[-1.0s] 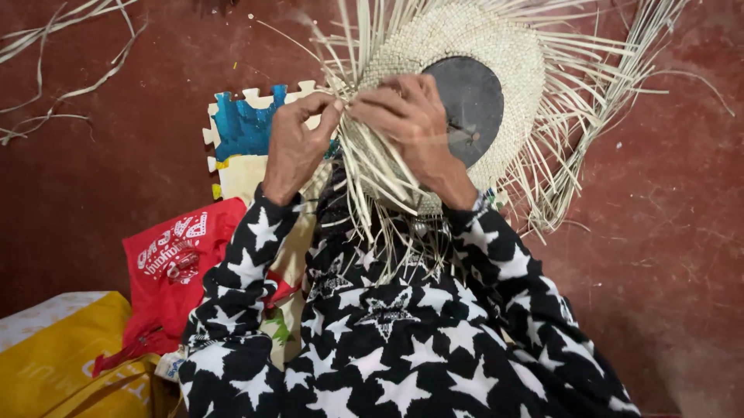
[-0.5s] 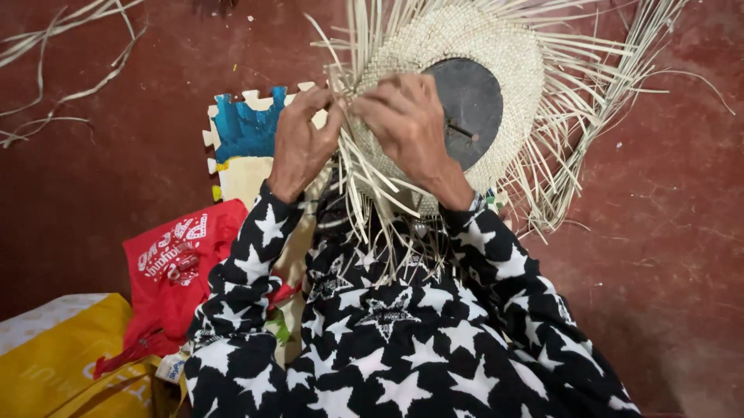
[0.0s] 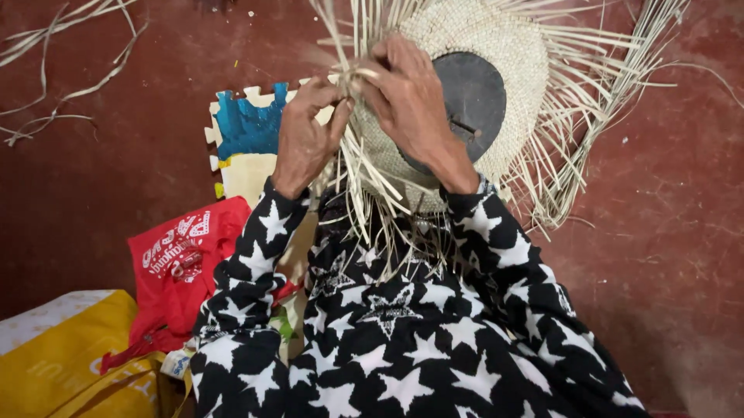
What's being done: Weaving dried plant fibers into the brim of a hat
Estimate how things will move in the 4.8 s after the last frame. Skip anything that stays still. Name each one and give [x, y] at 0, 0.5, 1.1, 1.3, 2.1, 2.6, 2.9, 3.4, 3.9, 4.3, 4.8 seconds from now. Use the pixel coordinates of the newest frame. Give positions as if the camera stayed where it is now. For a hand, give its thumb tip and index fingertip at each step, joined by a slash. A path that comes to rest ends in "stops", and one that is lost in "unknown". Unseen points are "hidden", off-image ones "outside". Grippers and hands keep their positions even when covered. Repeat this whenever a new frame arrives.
left hand: [350, 101]/[356, 104] [348, 96]/[337, 117] [354, 102]/[351, 98] [357, 103]/[351, 100] [341, 106]/[332, 129] [336, 106]/[318, 130] [339, 105]/[333, 133] [343, 103]/[350, 107] [344, 102]/[349, 106] [344, 97]/[349, 105] [349, 95]/[345, 99]
right hand: [358, 85]/[354, 71] [370, 122]/[368, 119] [369, 107]/[355, 84] [376, 110]/[357, 87] [374, 96]/[365, 79] [347, 100]/[342, 74] [342, 101]/[339, 76] [348, 99]/[347, 87] [350, 101]/[347, 93] [355, 103]/[353, 96] [363, 98]/[359, 94]

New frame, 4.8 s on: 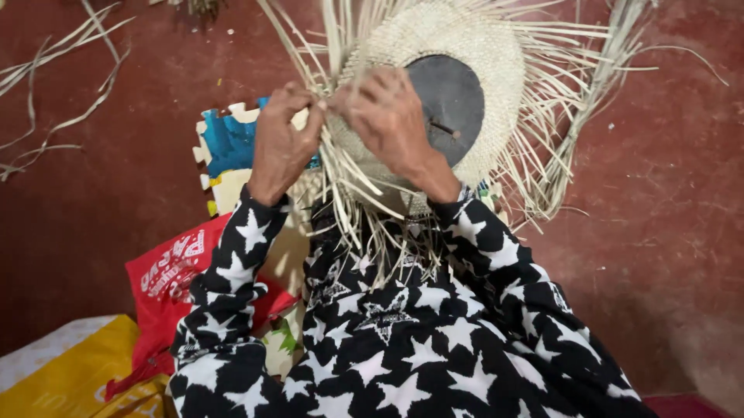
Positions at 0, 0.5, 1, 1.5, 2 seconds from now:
left hand: [323, 105]/[319, 110] [329, 105]/[335, 106] [333, 99]/[337, 104] [335, 100]/[330, 101] [333, 97]/[314, 96]
right hand: [337, 107]/[333, 103] [331, 93]/[332, 77] [337, 86]/[334, 86] [351, 124]/[339, 121] [337, 106]/[341, 104]

